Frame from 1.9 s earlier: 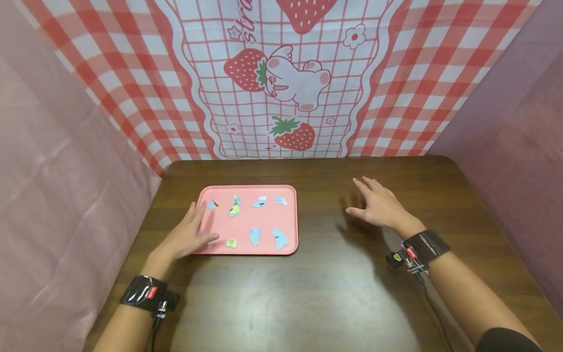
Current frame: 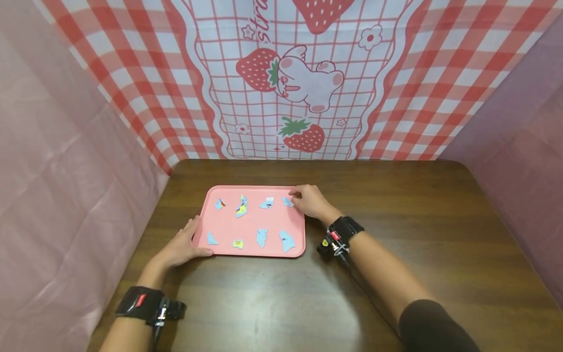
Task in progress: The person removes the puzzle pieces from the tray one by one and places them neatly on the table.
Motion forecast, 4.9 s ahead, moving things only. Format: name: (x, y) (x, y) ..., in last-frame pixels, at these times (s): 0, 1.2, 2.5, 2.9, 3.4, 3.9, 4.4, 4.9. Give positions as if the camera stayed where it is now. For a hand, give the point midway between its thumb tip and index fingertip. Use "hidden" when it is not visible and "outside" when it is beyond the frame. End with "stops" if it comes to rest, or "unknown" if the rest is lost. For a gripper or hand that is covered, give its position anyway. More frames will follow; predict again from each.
small light blue and white puzzle piece: (288, 202) (285, 200) (293, 195) (305, 192) (315, 196) (314, 200) stops
right hand: (296, 196) (290, 200) (300, 192) (312, 190) (321, 191) (321, 195) stops

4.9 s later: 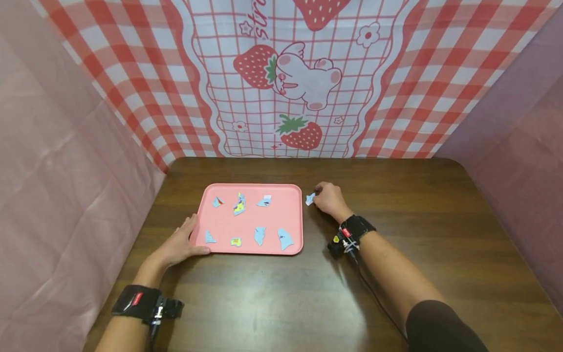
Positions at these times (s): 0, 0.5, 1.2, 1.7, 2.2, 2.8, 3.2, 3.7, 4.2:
large light blue puzzle piece with dark mark: (284, 239) (284, 239) (284, 239) (284, 238) (284, 238) (284, 238) (285, 233) (287, 226) (302, 211)
right hand: (321, 194) (318, 192) (292, 216) (288, 236) (289, 236) (288, 235) (290, 226) (294, 221) (308, 206)

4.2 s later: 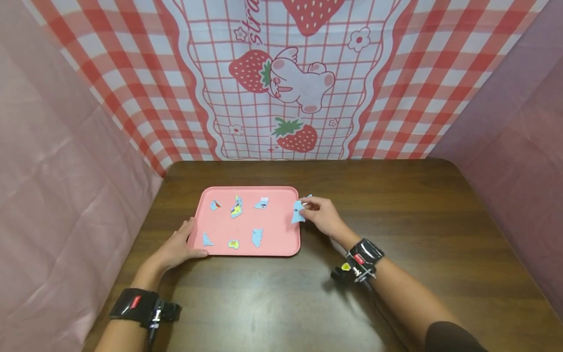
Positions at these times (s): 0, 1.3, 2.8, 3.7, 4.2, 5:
large light blue puzzle piece with dark mark: (298, 212) (322, 202) stops
right hand: (304, 207) (330, 196) (332, 197) (332, 195) (320, 193) (271, 229)

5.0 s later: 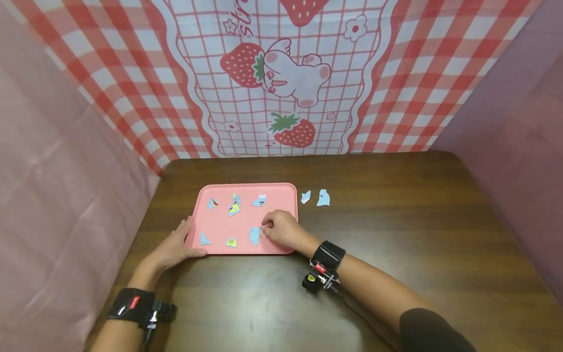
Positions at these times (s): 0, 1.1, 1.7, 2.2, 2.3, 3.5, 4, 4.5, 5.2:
plain light blue puzzle piece: (255, 236) (255, 233) (258, 233) (268, 225) (271, 223) (308, 200) (326, 197) (338, 196) (339, 196)
right hand: (269, 227) (260, 234) (264, 227) (275, 220) (277, 216) (316, 198) (332, 192) (344, 191) (348, 194)

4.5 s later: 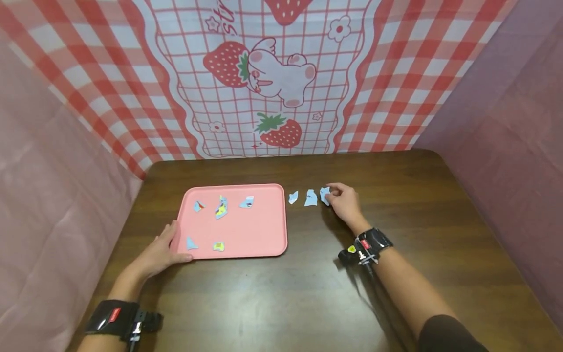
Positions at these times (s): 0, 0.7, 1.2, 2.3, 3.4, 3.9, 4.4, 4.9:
right hand: (331, 190) (335, 193) (334, 191) (338, 189) (324, 189) (313, 189) (295, 193) (280, 196)

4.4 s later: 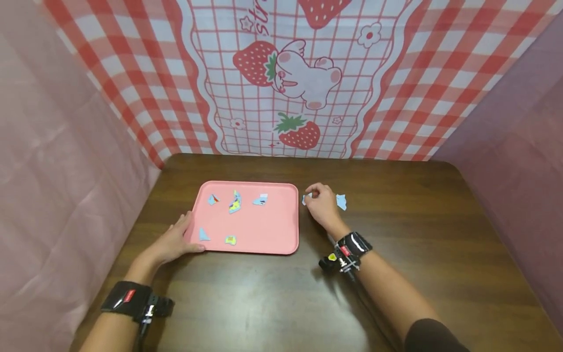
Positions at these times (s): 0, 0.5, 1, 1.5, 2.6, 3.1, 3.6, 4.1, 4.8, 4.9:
light blue puzzle piece with white tab and dark spot: (261, 200) (261, 200) (261, 200) (261, 199) (263, 202) (302, 196) (354, 191) (357, 201) stops
right hand: (311, 194) (296, 196) (278, 198) (268, 198) (273, 197) (311, 190) (363, 185) (366, 194) stops

